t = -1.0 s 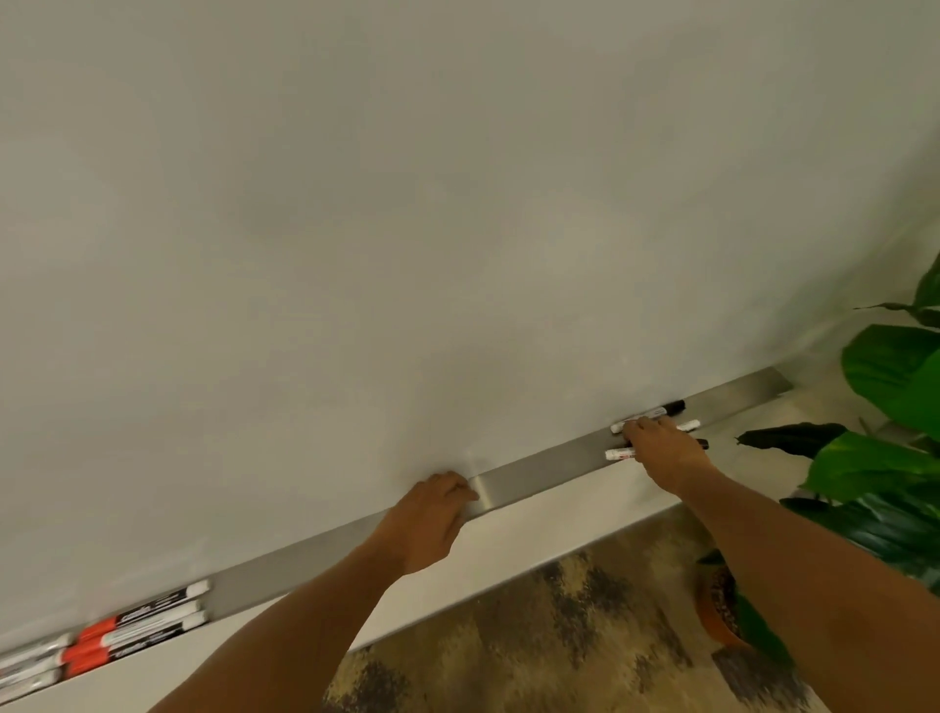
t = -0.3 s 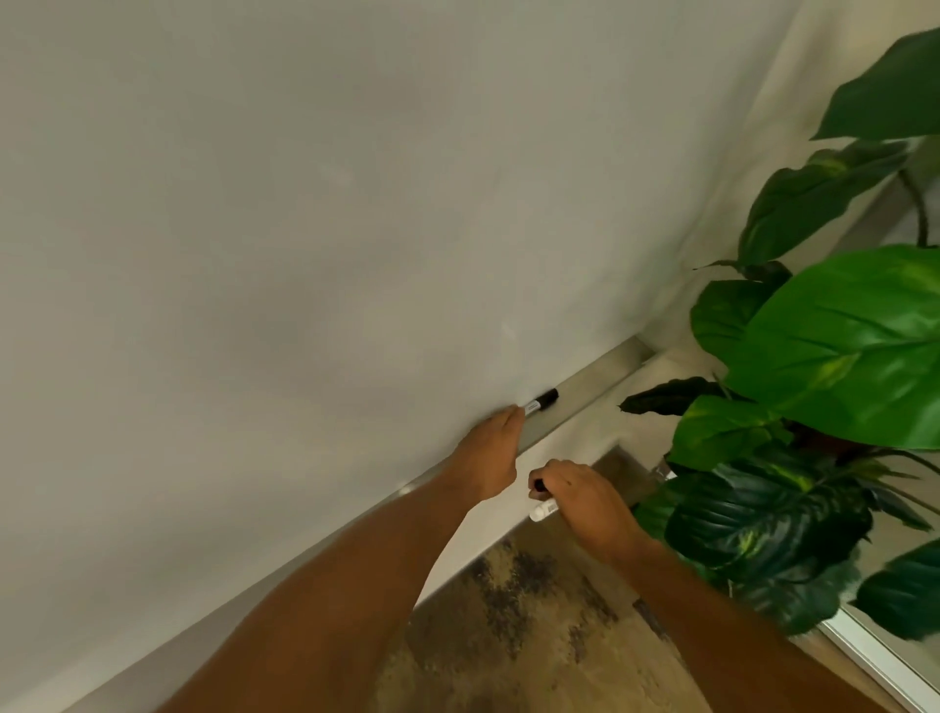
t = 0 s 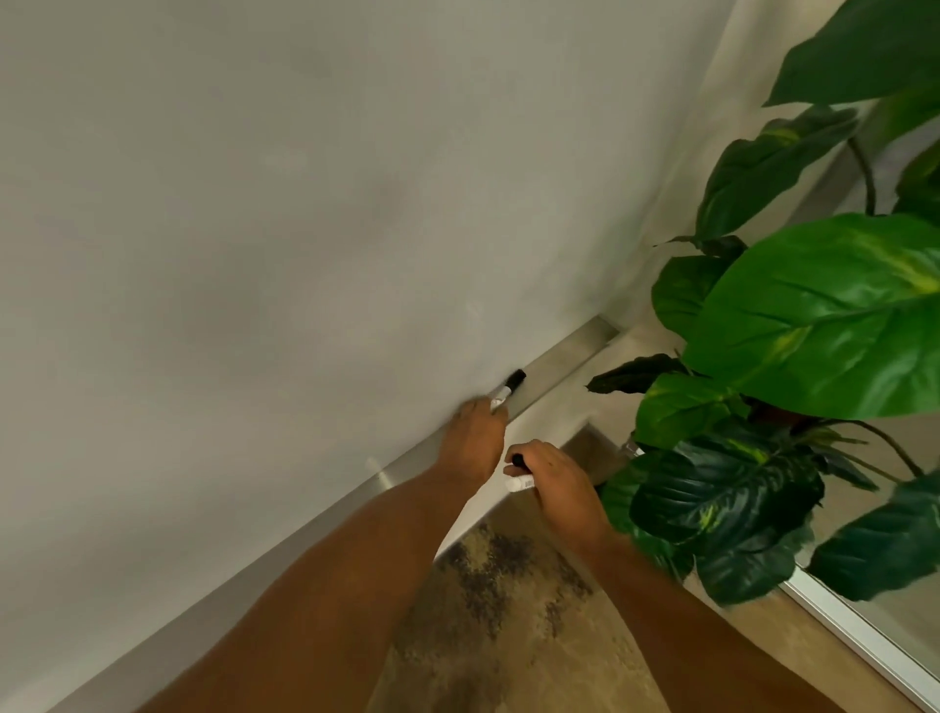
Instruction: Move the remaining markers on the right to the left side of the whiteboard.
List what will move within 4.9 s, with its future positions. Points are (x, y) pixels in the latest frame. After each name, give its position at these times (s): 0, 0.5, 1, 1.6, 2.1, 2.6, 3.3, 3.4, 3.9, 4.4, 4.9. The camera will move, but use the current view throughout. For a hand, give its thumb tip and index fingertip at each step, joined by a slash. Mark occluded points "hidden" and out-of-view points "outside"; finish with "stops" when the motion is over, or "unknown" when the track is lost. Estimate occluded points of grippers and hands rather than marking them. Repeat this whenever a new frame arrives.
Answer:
white marker with black cap: (501, 394) (487, 407) (310, 531) outside outside outside outside stops
white marker with black cap: (523, 482) (544, 431) (417, 467) (162, 685) outside outside outside outside outside stops
white marker with black cap: (519, 462) hidden hidden (148, 690) outside outside outside outside outside outside outside
left hand: (490, 424)/(498, 408) (477, 442)/(486, 395) (334, 503)/(337, 498) outside outside outside outside outside outside outside outside
right hand: (507, 480)/(506, 462) (521, 420)/(525, 414) (398, 439)/(397, 445) (169, 594)/(146, 624) (76, 678)/(48, 703) (17, 706)/outside outside outside outside outside outside/(109, 673)

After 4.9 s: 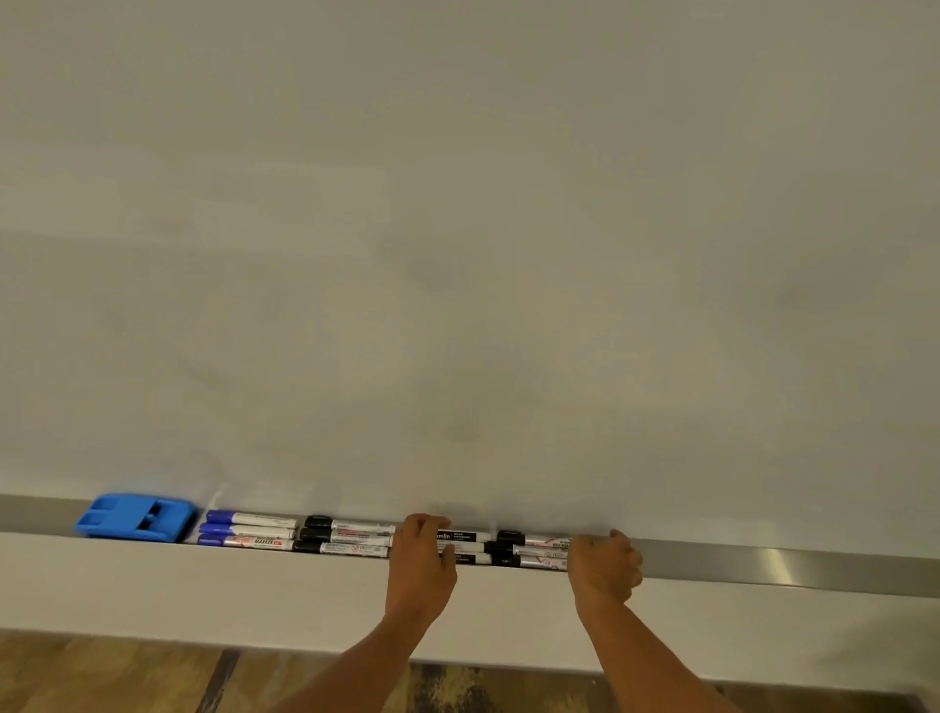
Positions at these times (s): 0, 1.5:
white marker with black cap: (535, 562) (406, 551)
white marker with black cap: (532, 551) (422, 540)
white marker with black cap: (542, 541) (432, 528)
left hand: (448, 543)/(448, 518) (365, 576)/(338, 516)
right hand: (582, 547)/(608, 541) (444, 541)/(501, 518)

